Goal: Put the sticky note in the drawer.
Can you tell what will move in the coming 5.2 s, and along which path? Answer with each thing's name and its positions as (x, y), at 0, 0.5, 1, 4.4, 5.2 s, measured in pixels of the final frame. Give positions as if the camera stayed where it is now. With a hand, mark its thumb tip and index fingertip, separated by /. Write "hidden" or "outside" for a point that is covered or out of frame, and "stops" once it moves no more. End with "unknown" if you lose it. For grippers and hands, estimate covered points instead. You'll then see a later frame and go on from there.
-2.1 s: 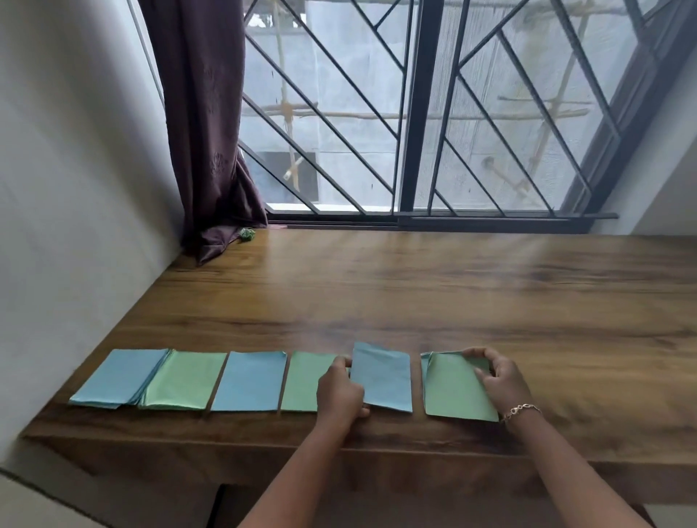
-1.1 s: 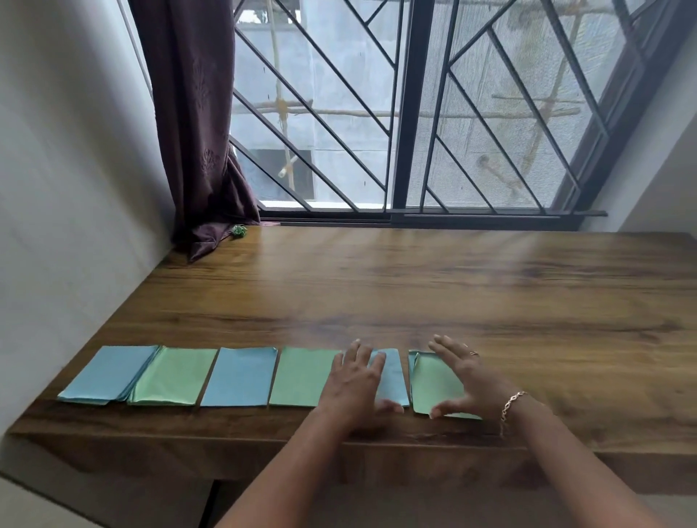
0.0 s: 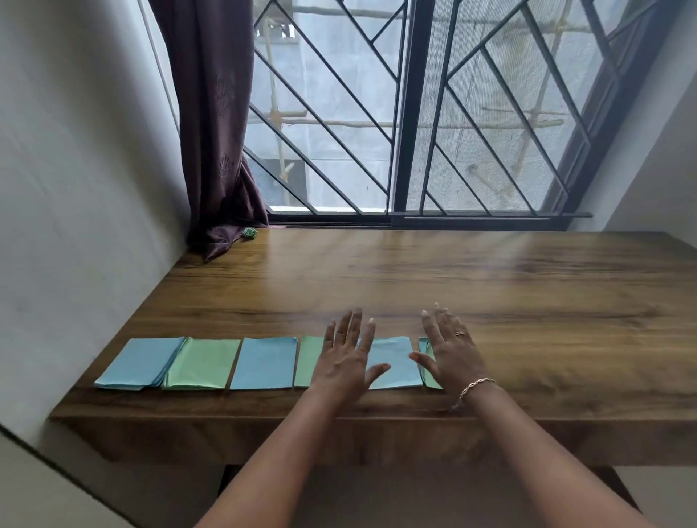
wooden desk drawer: (365, 442) (365, 442) (365, 442) (347, 517) (361, 506)
left hand: (397, 362)/(373, 310) (348, 366)/(331, 307) (344, 378)/(320, 333) outside outside/(160, 527)
right hand: (407, 337)/(426, 325) (374, 357)/(398, 317) (365, 386)/(386, 359) outside outside

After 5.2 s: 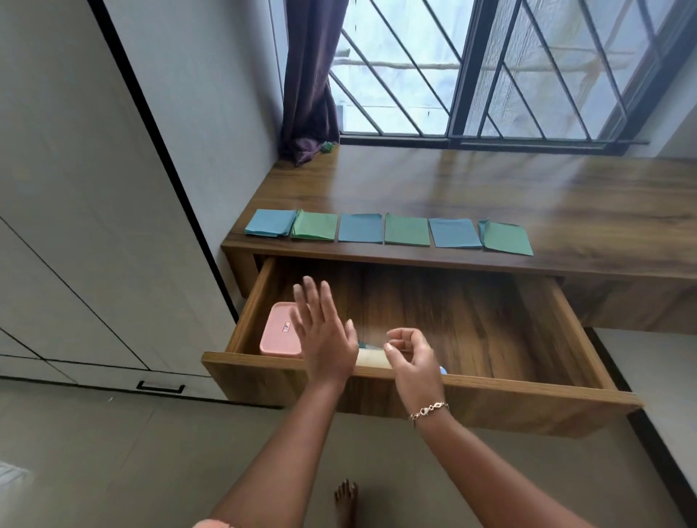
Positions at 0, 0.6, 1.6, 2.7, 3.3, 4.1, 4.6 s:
blue sticky note stack: (454, 233) (454, 233) (454, 233) (458, 236) (469, 230) (463, 344) (466, 361)
green sticky note stack: (505, 238) (505, 238) (505, 238) (499, 239) (516, 211) (520, 350) (520, 378)
left hand: (351, 323)/(325, 284) (378, 287)/(357, 251) (449, 229)/(444, 209) (449, 238)/(446, 217) (461, 209)/(466, 210) (460, 325)/(458, 316) (459, 342)/(459, 335)
right hand: (387, 343)/(385, 337) (420, 292)/(431, 267) (515, 235)/(529, 239) (513, 233)/(524, 232) (535, 211)/(539, 205) (542, 328)/(520, 309) (526, 335)/(502, 327)

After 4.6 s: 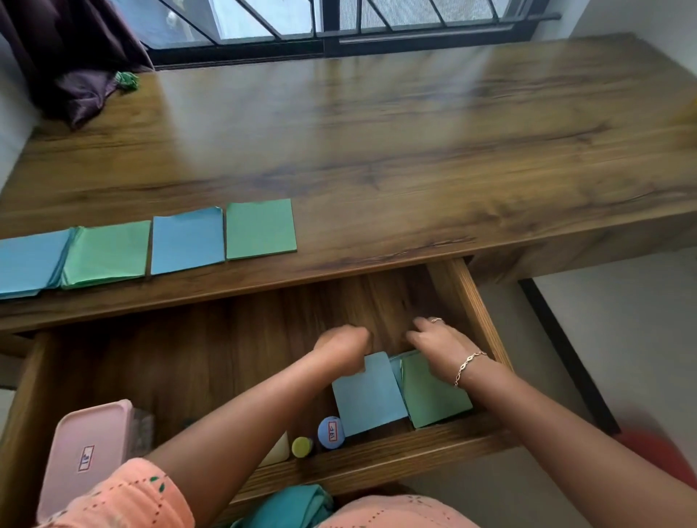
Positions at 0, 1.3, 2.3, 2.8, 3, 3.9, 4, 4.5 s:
blue sticky note stack: (187, 241) (187, 241) (187, 241) (204, 241) (204, 240) (206, 237) (207, 236) (209, 251)
green sticky note stack: (261, 228) (261, 228) (261, 228) (270, 230) (270, 228) (268, 279) stops
left hand: (360, 363)/(362, 347) (368, 341)/(372, 311) (200, 241)/(189, 218) (197, 243)/(192, 201) (196, 243)/(187, 197) (194, 243)/(187, 207) (194, 243)/(187, 205) (194, 229)/(200, 217)
right hand: (435, 343)/(409, 330) (416, 336)/(403, 309) (266, 230)/(259, 202) (275, 239)/(268, 194) (274, 239)/(273, 192) (254, 279)/(261, 233) (253, 278)/(260, 232) (279, 249)/(269, 243)

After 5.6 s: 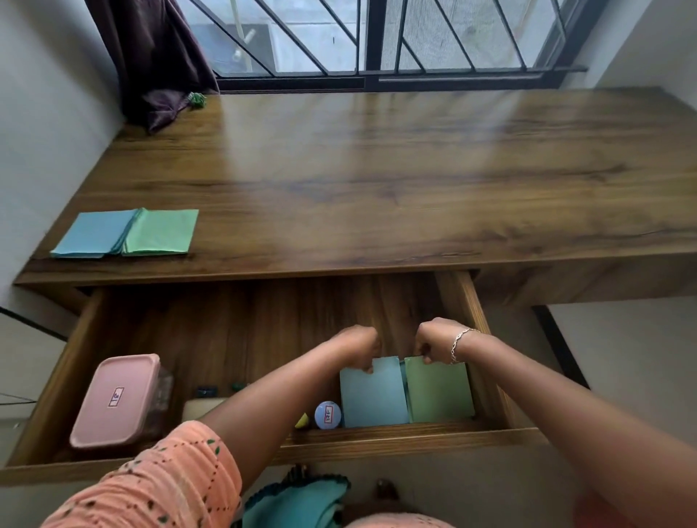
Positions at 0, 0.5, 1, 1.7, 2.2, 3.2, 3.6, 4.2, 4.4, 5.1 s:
blue sticky note stack: (95, 233) (95, 233) (95, 233) (95, 233) (112, 234) (97, 222) (226, 237) (373, 357) (374, 374) (387, 394)
green sticky note stack: (161, 232) (161, 232) (161, 232) (161, 232) (165, 233) (166, 224) (276, 244) (437, 362) (438, 379) (440, 390)
left hand: (368, 370)/(368, 351) (370, 371)/(375, 347) (350, 354)/(350, 312) (171, 250)/(154, 211) (110, 245)/(87, 215) (72, 219)/(76, 219) (213, 234)/(216, 229) (350, 353)/(345, 341) (346, 372)/(340, 341) (367, 398)/(372, 352)
right hand: (426, 357)/(418, 352) (429, 368)/(419, 351) (383, 333)/(371, 291) (209, 256)/(210, 214) (173, 233)/(173, 208) (196, 200)/(176, 193) (299, 215)/(282, 212) (433, 327)/(420, 326) (435, 344)/(422, 343) (429, 383)/(427, 346)

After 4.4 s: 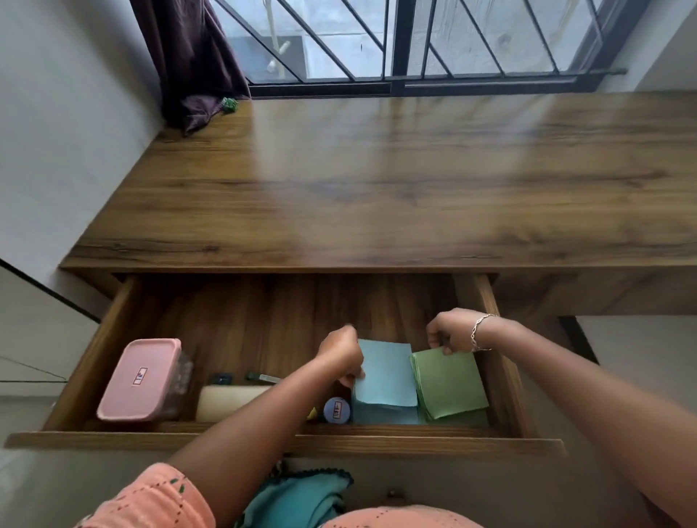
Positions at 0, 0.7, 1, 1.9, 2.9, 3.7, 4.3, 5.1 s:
blue sticky note stack: (386, 373) (397, 394) (386, 392) (386, 392) (386, 392) (386, 392) hidden hidden
wooden desk drawer: (296, 361) (296, 361) (296, 361) (296, 361) (318, 357) (327, 325) (333, 304) (324, 303)
left hand: (357, 370)/(353, 339) (378, 398)/(384, 353) (377, 401)/(385, 353) (318, 356)/(305, 304) (260, 400)/(271, 343) (285, 321)/(271, 284) (287, 283)/(274, 251) (277, 270)/(276, 254)
right hand: (449, 348)/(436, 346) (442, 387)/(441, 350) (444, 382)/(434, 343) (331, 350)/(348, 296) (277, 388)/(303, 356) (276, 340)/(287, 270) (291, 319)/(296, 257) (293, 282)/(289, 249)

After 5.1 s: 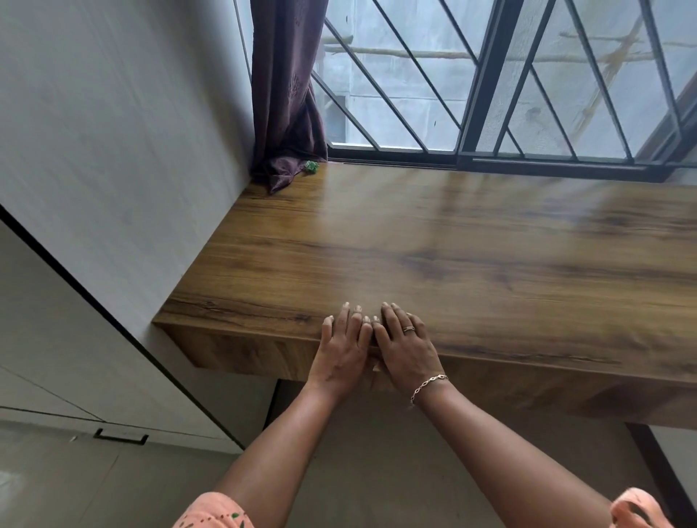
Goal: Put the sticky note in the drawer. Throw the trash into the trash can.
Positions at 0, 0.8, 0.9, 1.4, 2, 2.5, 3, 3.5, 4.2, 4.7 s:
wooden desk drawer: (387, 373) (368, 370) (368, 370) (368, 370) hidden hidden hidden hidden hidden hidden
left hand: (368, 347)/(364, 327) (495, 358)/(465, 332) (520, 360)/(485, 335) (610, 309)/(575, 263) (570, 260)/(530, 252) (561, 198)/(535, 170) (536, 199)/(510, 173) (437, 196)/(411, 177) (335, 183)/(314, 166) (315, 185)/(296, 177)
right hand: (377, 358)/(377, 323) (486, 361)/(485, 325) (505, 363)/(515, 327) (604, 330)/(610, 317) (600, 250)/(600, 247) (597, 195)/(596, 190) (577, 183)/(571, 180) (472, 177)/(467, 176) (341, 174)/(336, 154) (306, 175)/(301, 167)

